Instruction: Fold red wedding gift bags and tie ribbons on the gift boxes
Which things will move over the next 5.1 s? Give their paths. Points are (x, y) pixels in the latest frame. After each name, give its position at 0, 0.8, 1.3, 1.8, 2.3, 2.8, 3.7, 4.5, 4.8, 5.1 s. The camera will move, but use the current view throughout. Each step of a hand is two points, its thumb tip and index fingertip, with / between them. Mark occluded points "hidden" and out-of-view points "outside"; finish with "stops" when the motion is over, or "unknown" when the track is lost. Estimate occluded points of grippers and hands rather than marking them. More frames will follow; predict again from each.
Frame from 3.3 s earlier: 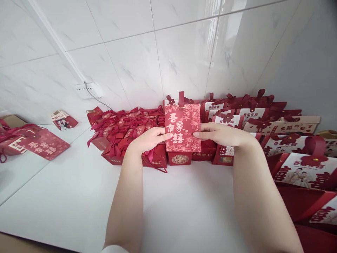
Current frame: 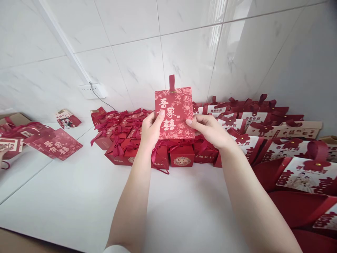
red floral gift bag with strap: (175, 114) (169, 109) (178, 111) (181, 116) (181, 113) (177, 111) (168, 115) (166, 114) (164, 109) (166, 109)
left hand: (165, 111)/(166, 117) (150, 110)/(165, 107) (162, 110)/(168, 110) (165, 106)/(163, 102) (178, 108)/(165, 95) (177, 111)/(184, 108) (170, 107)/(174, 107) (171, 107)/(179, 108) (170, 111)/(180, 109) (169, 112)/(178, 110)
right hand: (185, 121)/(194, 129) (190, 110)/(198, 121) (194, 108)/(202, 127) (193, 111)/(194, 126) (194, 112)/(193, 124) (196, 108)/(190, 108) (192, 123)/(178, 110) (191, 120)/(178, 111) (184, 122)/(175, 111) (187, 124)/(173, 114)

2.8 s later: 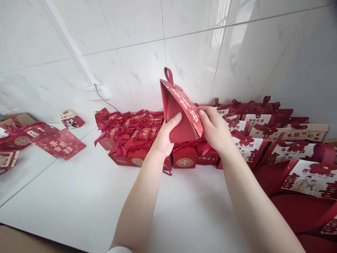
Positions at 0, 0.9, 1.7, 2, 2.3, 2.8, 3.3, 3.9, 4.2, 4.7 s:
red floral gift bag with strap: (181, 112) (172, 116) (170, 115) (169, 110) (171, 110) (172, 116) (167, 107) (196, 104) (198, 110) (207, 102)
left hand: (182, 112)/(188, 109) (174, 108)/(178, 108) (175, 108)/(183, 109) (174, 112)/(184, 111) (173, 113)/(182, 111) (177, 114)/(181, 113) (166, 106)/(177, 107) (172, 109)/(172, 99) (178, 113)/(183, 101) (181, 114)/(178, 107)
right hand: (200, 110)/(194, 110) (196, 124)/(182, 111) (195, 121)/(182, 112) (188, 123)/(180, 112) (191, 125)/(178, 115) (192, 123)/(181, 117) (187, 124)/(177, 116) (212, 103)/(205, 94) (214, 102)/(202, 103) (222, 103)/(221, 94)

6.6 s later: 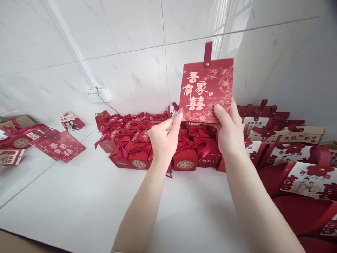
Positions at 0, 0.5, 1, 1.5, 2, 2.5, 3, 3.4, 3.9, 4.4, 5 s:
red floral gift bag with strap: (206, 92) (203, 89) (190, 102) (178, 101) (174, 93) (187, 116) (195, 99) (194, 100) (192, 103) (195, 98) (190, 101)
left hand: (180, 116)/(183, 118) (180, 116)/(178, 114) (179, 117)/(179, 122) (170, 116)/(174, 117) (163, 116)/(156, 115) (177, 123)/(170, 127) (181, 119)/(170, 130) (175, 119)/(166, 130) (173, 119)/(165, 130) (175, 121)/(170, 129) (155, 109)/(164, 112)
right hand: (215, 107)/(214, 93) (213, 110)/(217, 87) (195, 118)/(200, 95) (183, 128)/(176, 117) (199, 114)/(199, 114) (202, 116)/(210, 124) (214, 106)/(217, 117) (214, 105)/(216, 118) (204, 119)/(214, 132) (207, 114)/(214, 127) (204, 117)/(211, 130)

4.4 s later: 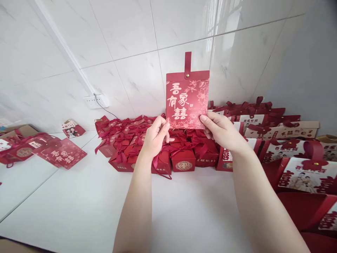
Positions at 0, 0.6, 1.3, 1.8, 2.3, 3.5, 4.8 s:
red floral gift bag with strap: (187, 100) (182, 104) (171, 115) (165, 114) (166, 117) (190, 115) (211, 106)
left hand: (169, 124)/(165, 132) (149, 113)/(159, 116) (162, 116)/(164, 117) (153, 115)/(158, 115) (146, 114)/(157, 113) (173, 119)/(172, 101) (185, 123)/(191, 121)
right hand: (199, 116)/(208, 128) (197, 119)/(205, 131) (193, 123)/(214, 136) unknown

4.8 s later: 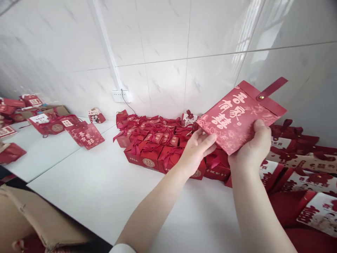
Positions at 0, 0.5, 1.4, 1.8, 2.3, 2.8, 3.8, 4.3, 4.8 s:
red floral gift bag with strap: (238, 118) (110, 126) (108, 145) (116, 143) (113, 148) (118, 145) (105, 144) (95, 137) (95, 137)
left hand: (209, 129)/(212, 129) (105, 137)/(120, 132) (102, 154)/(109, 147) (108, 149)/(112, 143) (108, 152)/(106, 148) (105, 153)/(111, 151) (99, 165)/(107, 155) (87, 163)/(96, 151) (101, 152)/(109, 143)

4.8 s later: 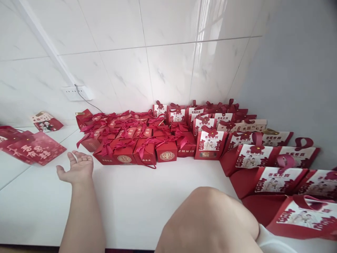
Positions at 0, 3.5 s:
red window gift bag with wedding couple card: (211, 144) (167, 161)

